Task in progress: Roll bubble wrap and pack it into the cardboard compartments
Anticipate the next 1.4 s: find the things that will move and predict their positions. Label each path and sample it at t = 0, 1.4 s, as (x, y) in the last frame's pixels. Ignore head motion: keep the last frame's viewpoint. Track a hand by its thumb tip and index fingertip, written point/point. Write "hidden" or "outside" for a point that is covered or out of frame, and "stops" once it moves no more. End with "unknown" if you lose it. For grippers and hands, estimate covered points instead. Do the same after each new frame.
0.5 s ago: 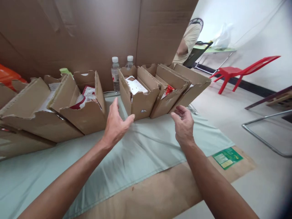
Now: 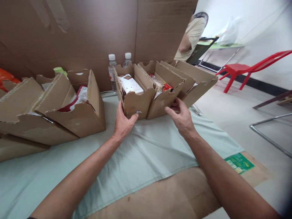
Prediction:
cardboard compartment with white package: (134, 94) (110, 99)
cardboard compartment with red and clear snack packets: (160, 91) (139, 95)
left hand: (136, 114)/(124, 99) (118, 144)/(112, 125)

